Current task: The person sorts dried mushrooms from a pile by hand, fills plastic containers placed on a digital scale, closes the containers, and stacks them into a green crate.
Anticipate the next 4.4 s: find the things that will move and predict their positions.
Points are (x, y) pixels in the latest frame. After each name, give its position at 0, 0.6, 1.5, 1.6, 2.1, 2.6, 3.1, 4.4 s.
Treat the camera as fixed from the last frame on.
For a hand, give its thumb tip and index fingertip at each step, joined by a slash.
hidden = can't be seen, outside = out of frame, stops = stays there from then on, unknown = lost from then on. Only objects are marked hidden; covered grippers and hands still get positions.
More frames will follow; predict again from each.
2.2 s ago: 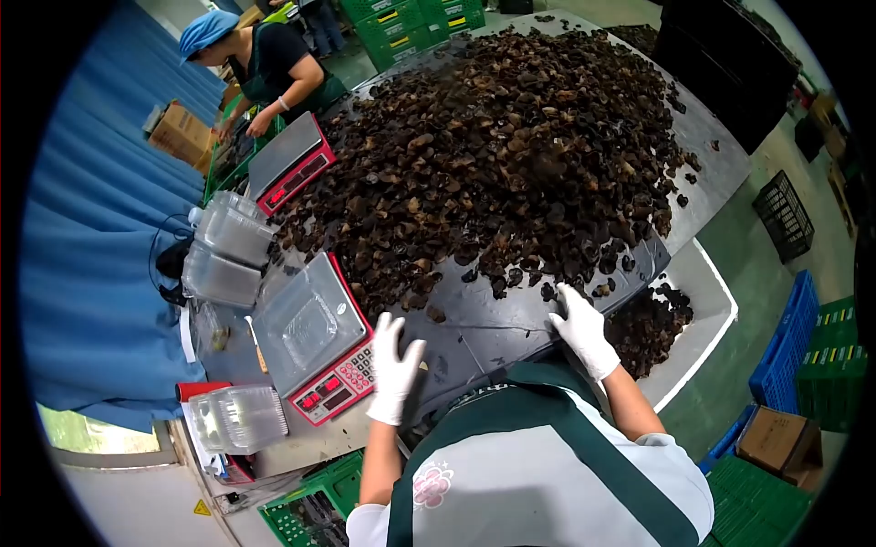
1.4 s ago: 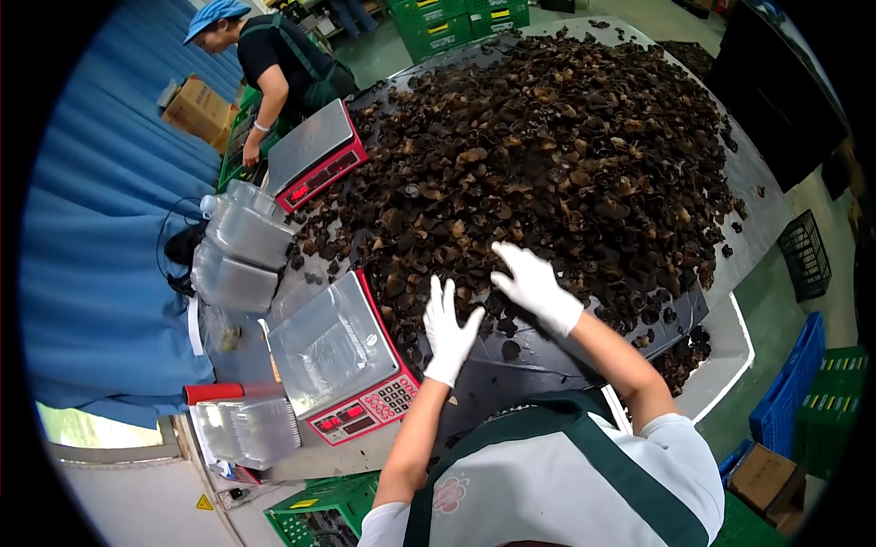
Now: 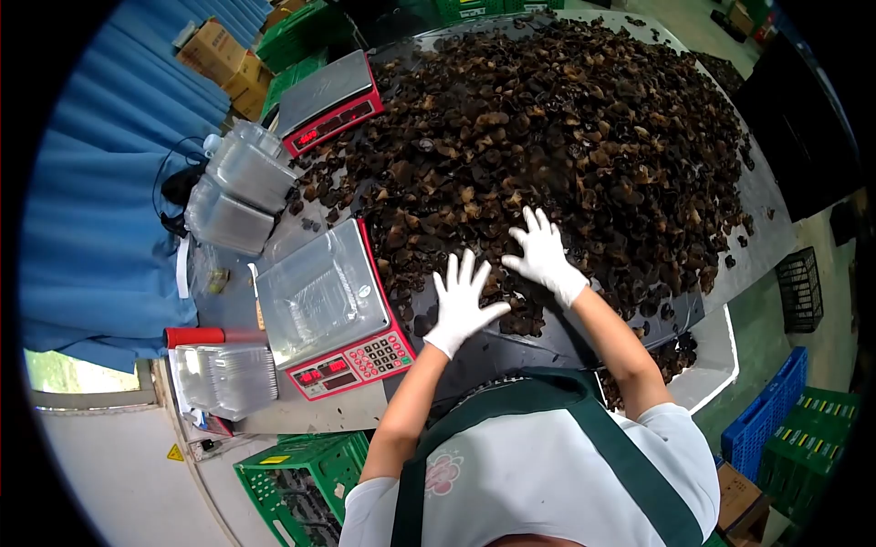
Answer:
double handful of dark mushrooms: hidden (515, 319) (511, 295) (508, 289) (460, 259) (297, 305) (308, 305) (308, 305)
left hand: (504, 309)/(485, 263) (487, 359)/(459, 308) (503, 314)/(498, 264) (500, 309)/(500, 263) (468, 279)/(461, 236) (314, 319)/(295, 284) (345, 306)/(325, 278) (504, 305)/(499, 288)
right hand: (507, 261)/(513, 229) (562, 346)/(572, 299) (521, 327)/(524, 263) (515, 315)/(517, 254) (474, 285)/(456, 238) (323, 325)/(302, 286) (446, 241)/(446, 211) (549, 289)/(545, 281)

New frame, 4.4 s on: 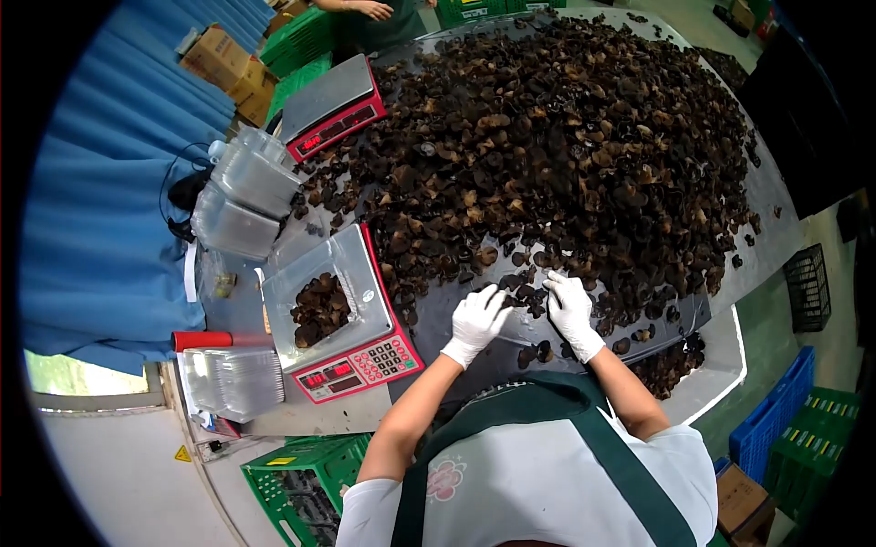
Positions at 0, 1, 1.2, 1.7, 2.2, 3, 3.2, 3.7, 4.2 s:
dark mushroom piece: hidden hidden (468, 287) (359, 280) hidden hidden hidden hidden hidden
left hand: (507, 309)/(502, 292) (479, 270)/(475, 261) (476, 291)/(470, 285) (355, 287)/(342, 280) (309, 299)/(292, 283) unknown
right hand: (552, 292)/(548, 284) (554, 292)/(548, 285) (552, 292)/(547, 285) (552, 292)/(547, 284) (513, 272)/(506, 263) (463, 268)/(459, 258) (464, 269)/(459, 258) (462, 263)/(459, 255) (469, 273)/(466, 260)

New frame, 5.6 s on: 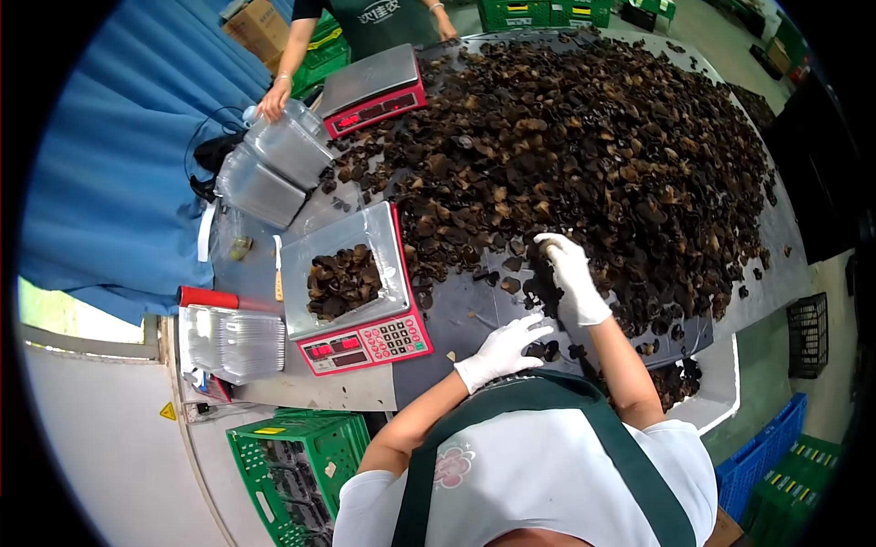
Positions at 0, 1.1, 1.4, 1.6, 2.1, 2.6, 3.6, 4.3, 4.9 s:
small bunch of dark mushrooms: hidden (492, 282) (481, 293) (471, 292) (492, 290) (429, 303) hidden hidden hidden
left hand: (537, 364)/(549, 329) (490, 290)/(496, 270) (484, 291)/(483, 278) (466, 290)/(468, 273) (471, 278)/(489, 272) (415, 274)/(429, 273) (531, 313)/(531, 301) (427, 305)/(421, 293) (256, 368)/(254, 358)
right hand: (547, 250)/(535, 242) (542, 285)/(537, 272) (582, 250)/(580, 237) (544, 237)/(538, 216) (502, 285)/(497, 263) (524, 295)/(520, 280) (549, 336)/(541, 321) (536, 311)/(535, 296) (499, 311)/(495, 300)

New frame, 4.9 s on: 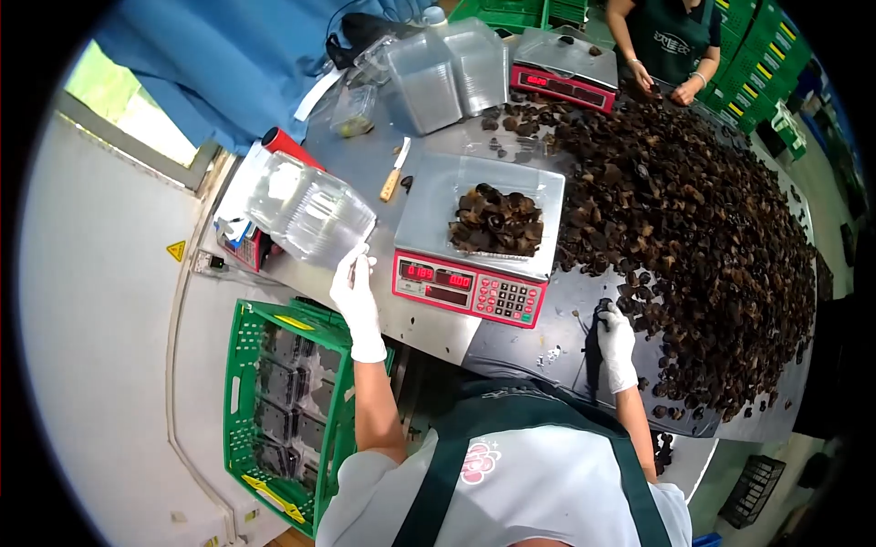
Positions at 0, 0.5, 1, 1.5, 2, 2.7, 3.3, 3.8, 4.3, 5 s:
left hand: (361, 258)/(362, 246) (401, 229)/(397, 214) (504, 233)/(499, 192) (502, 233)/(498, 193) (487, 209)/(481, 181) (405, 205)/(403, 191) (409, 211)/(410, 199) (423, 205)/(425, 193) (447, 169)/(445, 157) (446, 227)/(445, 205)
right hand: (599, 323)/(601, 312) (574, 258)/(577, 248) (534, 239)/(542, 221) (537, 237)/(545, 232) (561, 242)/(566, 240) (637, 346)/(653, 340) (614, 298)/(622, 294) (582, 238)/(585, 228) (576, 233)/(581, 218) (569, 246)/(576, 231)

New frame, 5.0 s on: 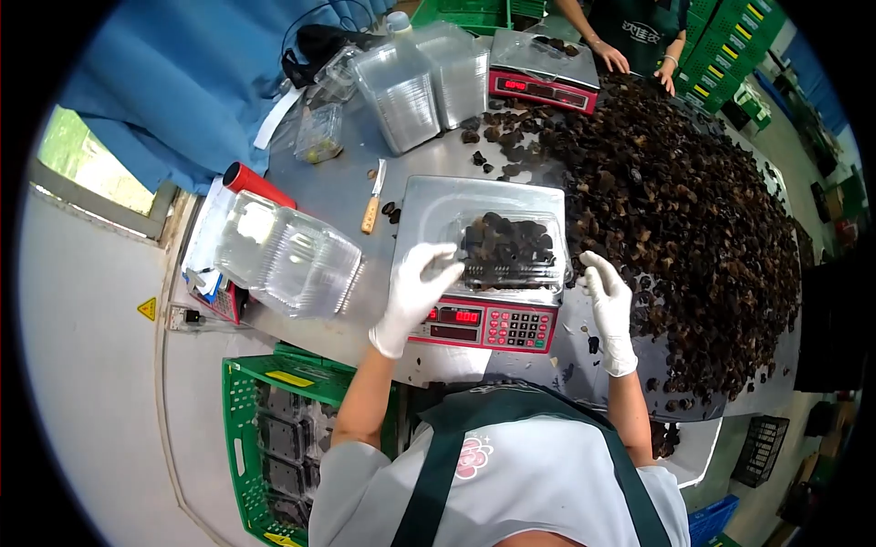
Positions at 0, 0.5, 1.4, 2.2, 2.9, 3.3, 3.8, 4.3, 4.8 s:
clear plastic clamshell container: (508, 249) (507, 253) (482, 353) (411, 424) (289, 450) (330, 416) hidden hidden hidden
double handful of dark mushrooms: (508, 245) (506, 250) (476, 361) (384, 455) (286, 459) (327, 423) hidden hidden hidden
left hand: (456, 268)/(452, 244) (458, 284)/(459, 282) (423, 324)/(419, 302) (344, 423)/(325, 394) (273, 468)/(278, 446) (321, 420)/(315, 430) (304, 292)/(288, 275) (317, 283)/(311, 277) (292, 283)/(281, 284)
right hand: (585, 272)/(588, 254) (557, 284)/(556, 281) (548, 326)/(546, 326) (457, 377)/(450, 384) (414, 445)/(412, 438) (445, 419)/(447, 409) (468, 405)/(471, 394) (525, 404)/(524, 393) (552, 406)/(551, 396)

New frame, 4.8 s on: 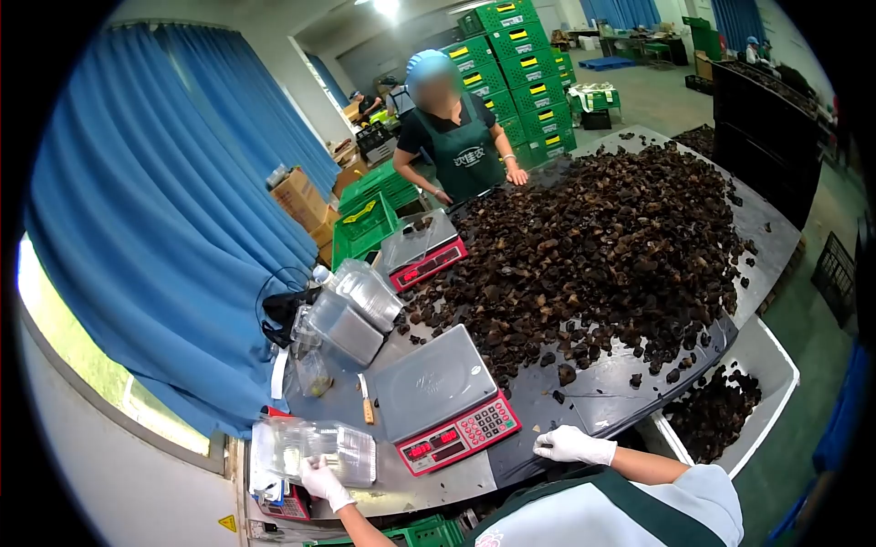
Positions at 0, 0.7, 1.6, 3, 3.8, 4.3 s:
clear plastic clamshell container: (338, 453) (432, 390) (444, 371) stops
left hand: (324, 459)/(317, 460) (449, 415)/(435, 411) (596, 353)/(579, 324) (578, 346)/(572, 326) (578, 346)/(558, 317) (576, 399)/(572, 385)
right hand: (534, 453)/(535, 448) (620, 399)/(624, 391) (593, 352)/(610, 308) (581, 337)/(572, 314) (598, 311)/(600, 289) (598, 396)/(595, 380)

